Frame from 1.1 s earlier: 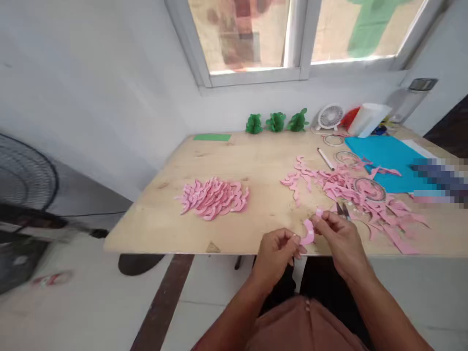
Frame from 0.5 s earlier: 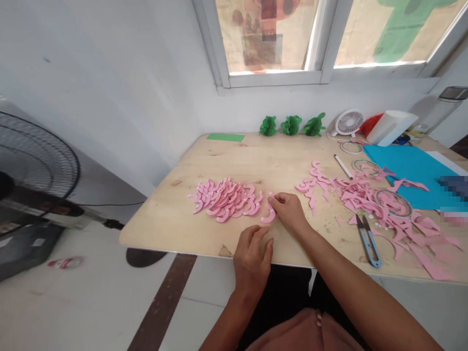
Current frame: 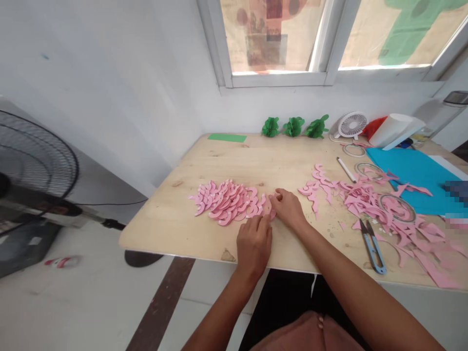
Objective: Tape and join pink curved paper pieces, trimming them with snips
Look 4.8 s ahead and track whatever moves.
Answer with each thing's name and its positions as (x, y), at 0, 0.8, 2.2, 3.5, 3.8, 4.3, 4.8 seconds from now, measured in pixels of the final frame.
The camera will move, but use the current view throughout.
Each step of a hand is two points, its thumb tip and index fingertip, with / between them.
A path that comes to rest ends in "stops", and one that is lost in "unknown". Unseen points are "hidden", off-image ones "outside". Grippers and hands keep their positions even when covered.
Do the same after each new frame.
joined pink curved paper piece: (268, 208) (259, 207) hidden hidden hidden hidden hidden
blue-handled thread snips: (372, 247) (372, 247) (372, 247) (373, 231) (364, 229) (321, 223) (326, 224)
heap of pink paper scraps: (391, 214) (391, 214) (382, 213) (384, 209) (392, 206) stops
left hand: (266, 227)/(270, 218) (258, 222)/(262, 222) (277, 229)/(279, 227) (385, 265)/(386, 268) (367, 264)/(377, 271) (322, 251)/(331, 256) (328, 251)/(337, 258)
right hand: (270, 197)/(270, 199) (265, 207)/(258, 212) (409, 239)/(416, 218) (412, 233)/(420, 213) (396, 240)/(401, 216) (357, 234)/(344, 222) (347, 249)/(333, 231)

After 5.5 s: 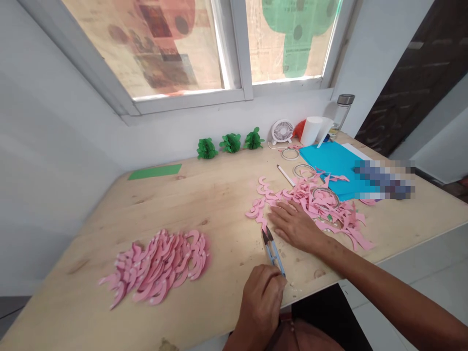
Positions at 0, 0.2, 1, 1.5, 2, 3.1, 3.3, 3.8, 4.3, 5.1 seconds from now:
blue-handled thread snips: (273, 251) (273, 251) (277, 253) (277, 253) (276, 254) (306, 225) stops
left hand: (278, 285)/(288, 290) (278, 287)/(288, 289) (284, 291)/(293, 295) (284, 291)/(293, 295) (284, 291)/(292, 294) (320, 253)/(319, 255) (280, 226)/(281, 228) (258, 203)/(253, 202) (268, 195)/(271, 191) (278, 195)/(280, 196)
right hand: (277, 230)/(270, 219) (288, 227)/(282, 215) (285, 203)/(286, 202) (308, 204)/(307, 205) (279, 205)/(281, 204) (305, 202)/(305, 206) (313, 216)/(308, 215) (309, 251)/(301, 248) stops

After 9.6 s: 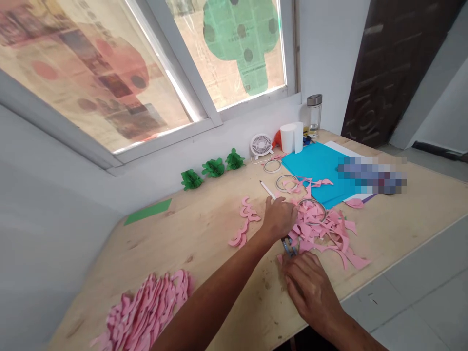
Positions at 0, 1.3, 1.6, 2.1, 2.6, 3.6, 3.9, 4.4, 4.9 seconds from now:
thin white tape roll: (312, 211) (312, 211) (312, 209) (312, 200) (302, 196) (286, 210) (265, 225) (278, 303) outside
left hand: (295, 207)/(293, 214) (303, 196)/(304, 197) (310, 200)/(308, 192) (299, 191)/(305, 189) (288, 192)/(289, 191) (282, 206)/(277, 206) (257, 223)/(251, 222) (262, 311)/(257, 301) outside
right hand: (290, 276)/(281, 276) (290, 275)/(283, 277) (291, 274)/(283, 277) (290, 274)/(284, 279) (289, 278)/(283, 281) (291, 251)/(291, 233) (292, 252)/(290, 238) (299, 303)/(289, 294) outside

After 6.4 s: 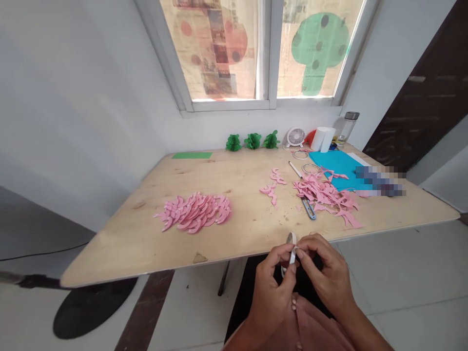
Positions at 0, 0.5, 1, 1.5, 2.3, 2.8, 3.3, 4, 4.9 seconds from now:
thin white tape roll: (292, 251) (285, 258) (263, 240) (256, 217) stops
pink curved paper piece: hidden hidden hidden hidden (261, 190) (259, 193) (257, 190) (249, 188) (245, 200)
left hand: (295, 265)/(298, 249) (288, 265)/(289, 253) (266, 245)/(265, 238) (256, 222)/(257, 218) (250, 218)/(249, 211) stops
right hand: (300, 251)/(297, 256) (313, 244)/(304, 238) (281, 207)/(277, 205) (272, 188)/(268, 187) (272, 193)/(268, 190) (263, 189)/(256, 185) (269, 195)/(260, 187) (259, 186)/(253, 190) (254, 192)/(251, 198)

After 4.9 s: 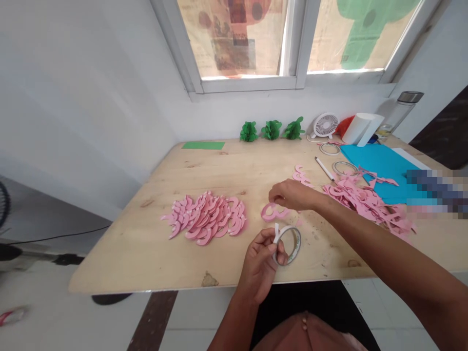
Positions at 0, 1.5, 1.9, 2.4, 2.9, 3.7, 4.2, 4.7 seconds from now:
thin white tape roll: (287, 246) (252, 247) (257, 227) (255, 237) stops
pink curved paper piece: (270, 216) (270, 216) (272, 223) (272, 225) (273, 227) stops
left hand: (276, 245)/(275, 234) (243, 253)/(239, 239) (256, 226)/(249, 218) (252, 247)/(246, 240) stops
right hand: (277, 200)/(273, 207) (284, 215)/(279, 216) (281, 224)/(277, 222) (280, 228)/(278, 231) (278, 229)/(277, 230) (280, 232)/(278, 234) (282, 222)/(280, 225) (284, 221)/(283, 223)

